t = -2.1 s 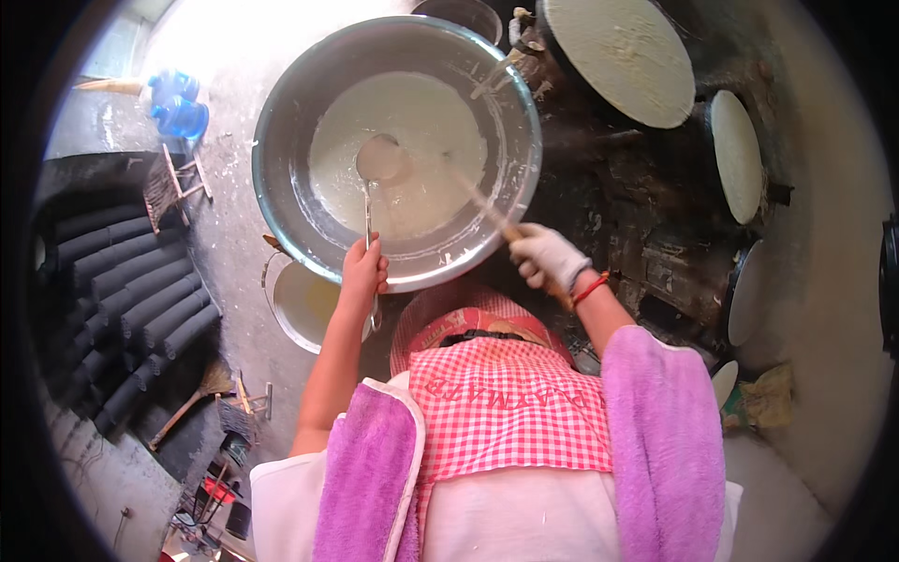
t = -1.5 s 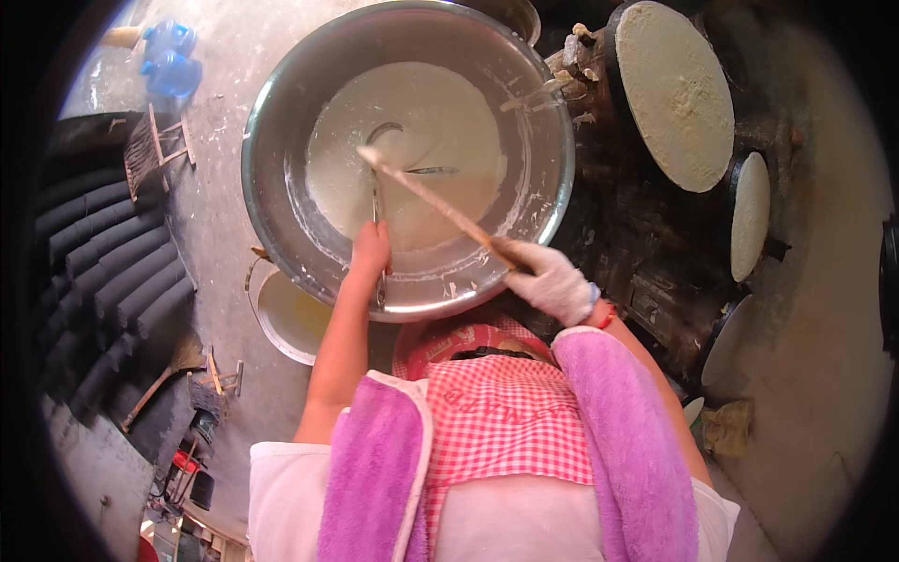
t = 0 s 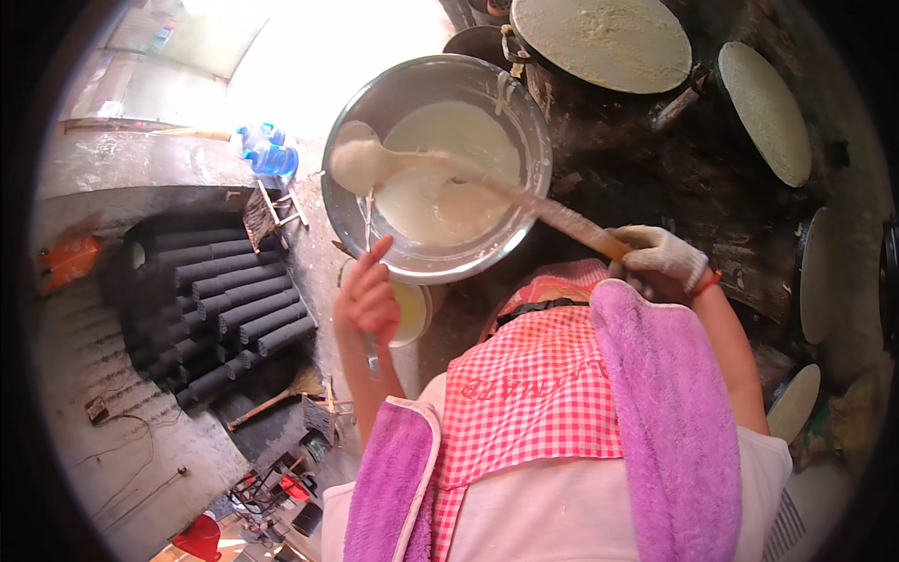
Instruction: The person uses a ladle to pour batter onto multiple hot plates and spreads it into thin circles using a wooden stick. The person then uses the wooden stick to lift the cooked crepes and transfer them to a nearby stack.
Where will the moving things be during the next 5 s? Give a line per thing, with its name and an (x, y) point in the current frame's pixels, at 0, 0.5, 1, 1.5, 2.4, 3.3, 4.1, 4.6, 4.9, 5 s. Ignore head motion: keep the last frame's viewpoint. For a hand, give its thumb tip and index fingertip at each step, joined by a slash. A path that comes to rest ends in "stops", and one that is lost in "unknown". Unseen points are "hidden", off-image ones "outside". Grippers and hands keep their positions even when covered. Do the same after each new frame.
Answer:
metal ladle: (367, 218) (498, 181) (832, 309) (825, 299) (806, 191) (791, 191) (802, 147) (814, 145) stops
flat wooden spreading stick: (527, 201) (687, 205) (794, 373) (804, 342) (819, 331) (833, 300) (827, 314) (830, 320) (830, 286) (840, 277)
left hand: (358, 255)/(393, 238) (478, 225)/(496, 231) (829, 285)/(824, 313) (829, 302)/(825, 299) (781, 232)/(780, 231) (774, 236)/(777, 226) (789, 206)/(786, 200) (800, 183)/(796, 180) stops
right hand: (627, 261)/(606, 238) (687, 303)/(688, 284) (757, 396)/(755, 385) (777, 357)/(775, 351) (802, 342)/(796, 341) (815, 331)/(810, 324) (817, 336)/(812, 331) (817, 334)/(811, 328) (821, 317)/(816, 310) (825, 309)/(821, 302)

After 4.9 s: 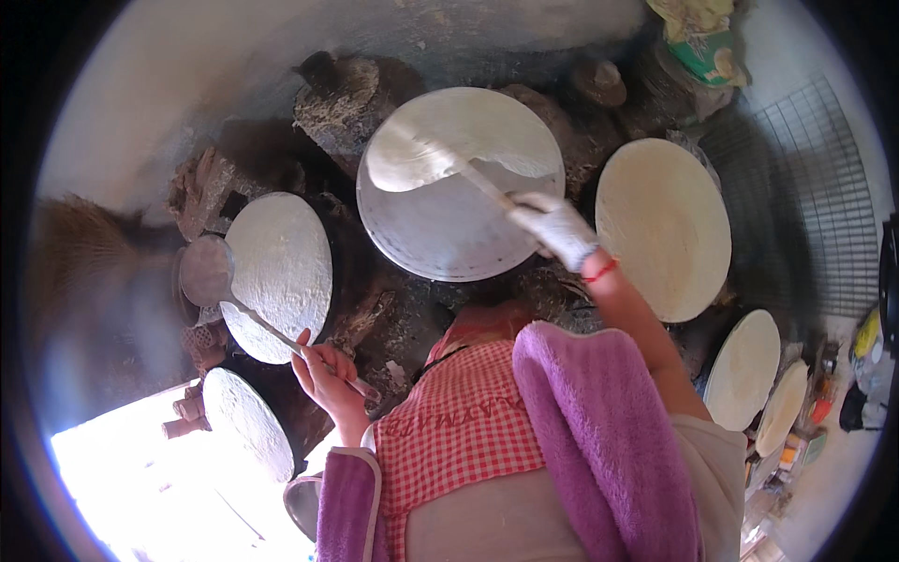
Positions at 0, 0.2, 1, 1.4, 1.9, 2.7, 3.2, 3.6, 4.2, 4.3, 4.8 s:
metal ladle: (257, 318) (256, 318) (286, 232) (336, 248) (426, 284) (252, 375) (267, 364) (292, 363) (352, 296) (337, 280) (394, 275)
flat wooden spreading stick: (471, 173) (463, 129) (428, 161) (438, 171) (552, 253) (491, 230) (529, 239) (524, 228) (513, 189) (527, 198) (559, 224)
left hand: (306, 348)/(309, 331) (303, 354)/(306, 336) (306, 296)/(308, 281) (347, 318)/(331, 289) (407, 344)/(403, 314) (268, 398)/(277, 380) (283, 390)/(293, 371) (315, 398)/(324, 373) (364, 337)/(375, 321) (354, 335)/(367, 314) (394, 300)/(410, 294)
right hand: (516, 205)/(509, 199) (508, 178)/(502, 172) (508, 181)/(501, 169) (519, 194)/(507, 183) (543, 333)/(550, 318) (515, 295)/(513, 306) (554, 313)/(564, 318) (553, 287)/(557, 294) (525, 262)/(522, 244) (537, 251)/(533, 233) (542, 301)/(546, 281)

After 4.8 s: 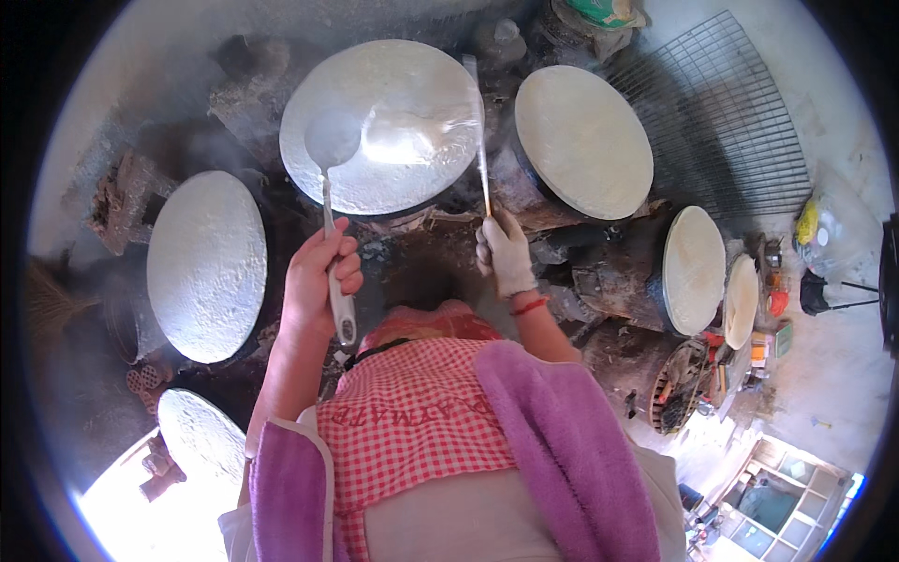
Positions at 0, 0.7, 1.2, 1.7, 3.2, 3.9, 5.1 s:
metal ladle: (329, 204) (335, 168) (248, 478) outside outside outside (355, 534)
flat wooden spreading stick: (480, 140) (392, 167) (330, 220) (215, 401) (193, 520) outside (813, 235)
thin round crepe: (204, 436) (204, 436) (204, 436) (204, 436) (220, 450) (199, 506) (662, 334)
left hand: (332, 229)/(347, 223) (321, 222)/(357, 190) (285, 518)/(270, 476) outside outside outside (421, 547)/(381, 536)
right hand: (480, 216)/(478, 200) (452, 206)/(442, 191) (427, 268)/(418, 250) (293, 414)/(291, 406) (175, 468)/(171, 466) (159, 518)/(159, 516) (765, 288)/(759, 272)

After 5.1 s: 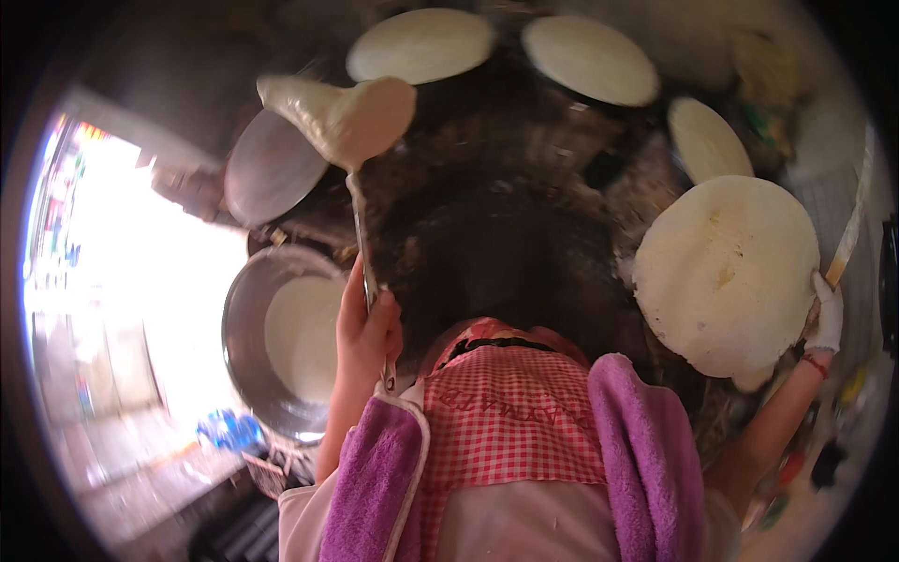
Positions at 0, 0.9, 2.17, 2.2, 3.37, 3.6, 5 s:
metal ladle: (360, 204) (791, 295) (734, 170) (735, 175) (791, 343) (768, 346) (744, 244)
flat wooden spreading stick: (854, 218) (784, 360) (813, 326) (816, 334) (783, 383) (752, 393) (766, 353)
thin round crepe: (726, 277) (780, 413) (801, 397) (801, 397) hidden hidden hidden
thin round crepe: (756, 304) (756, 304) (750, 318) (752, 318) (771, 410) stops
left hand: (390, 295)/(364, 253) (793, 280)/(786, 298) (721, 168)/(722, 177) (721, 166)/(725, 182) (791, 330)/(782, 342) (767, 343)/(760, 350) (715, 251)/(720, 246)
right hand: (818, 270)/(815, 265) (766, 415)/(764, 411) (798, 338)/(803, 333) (801, 340)/(806, 336) (750, 427)/(753, 424) (711, 427)/(722, 425) (743, 372)/(742, 371)

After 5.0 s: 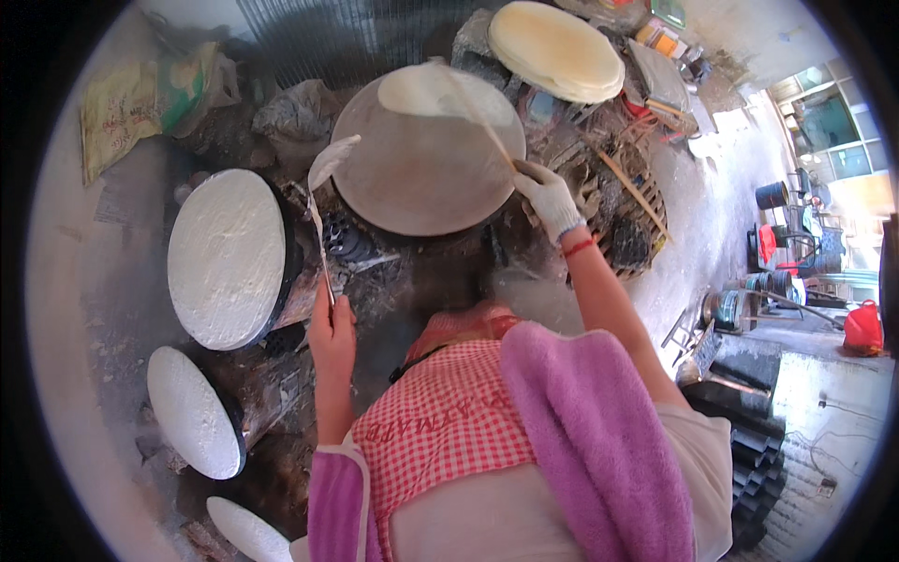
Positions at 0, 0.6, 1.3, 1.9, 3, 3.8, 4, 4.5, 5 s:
metal ladle: (317, 225) (363, 150) (341, 200) (291, 287) (421, 240) (250, 413) (258, 400) (310, 377) (322, 354)
flat wooden spreading stick: (480, 119) (440, 124) (431, 135) (439, 136) (497, 216) (474, 198) (501, 165) (489, 137) (504, 147)
left hand: (339, 297)/(330, 273) (361, 206)/(345, 182) (379, 250)/(357, 237) (352, 335)/(335, 316) (423, 316)/(411, 282) (286, 437)/(285, 417) (295, 427)/(294, 403) (351, 400)/(346, 375) (369, 386)/(362, 362)
right hand: (510, 176)/(506, 164) (491, 168)/(479, 161) (489, 175)/(479, 169) (512, 133)/(493, 124) (515, 297)/(517, 281) (499, 240)/(497, 253) (519, 203)/(524, 212) (525, 179)/(527, 188) (536, 196)/(528, 184)

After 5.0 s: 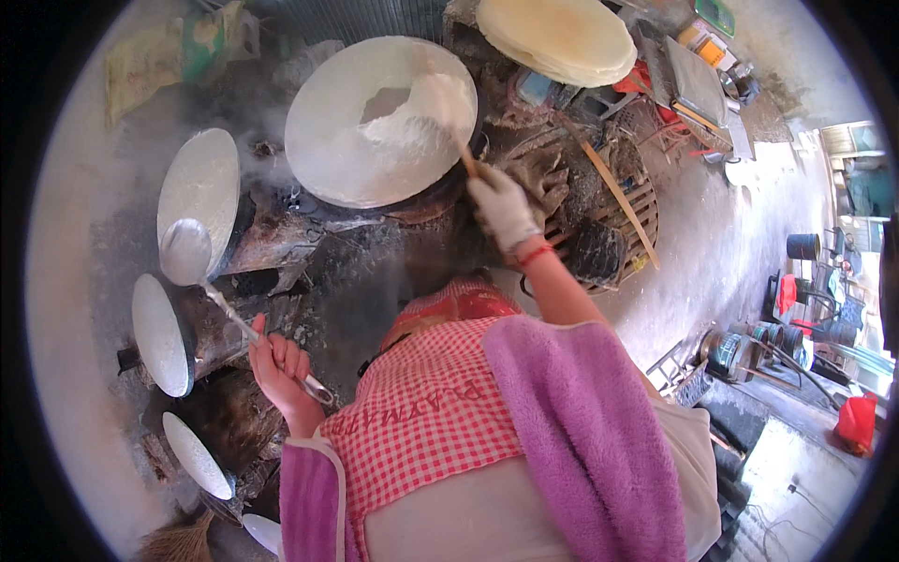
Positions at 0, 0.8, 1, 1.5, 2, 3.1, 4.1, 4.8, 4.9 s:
metal ladle: (225, 303) (268, 214) (289, 228) (300, 219) (260, 401) (440, 513) outside outside outside
flat wooden spreading stick: (452, 124) (390, 148) (460, 177) (471, 129) (390, 242) (406, 535) outside (333, 550) (297, 550)
left hand: (256, 340)/(260, 317) (269, 258)/(280, 242) (294, 251)/(302, 245) (295, 265)/(320, 234) (285, 440)/(288, 409) (444, 508)/(449, 502) outside outside outside
right hand: (478, 180)/(479, 166) (421, 191)/(424, 176) (466, 224)/(466, 208) (486, 176)/(480, 167) (467, 267)/(455, 248) (388, 530)/(391, 527) outside (297, 528)/(309, 523) (280, 527)/(285, 524)

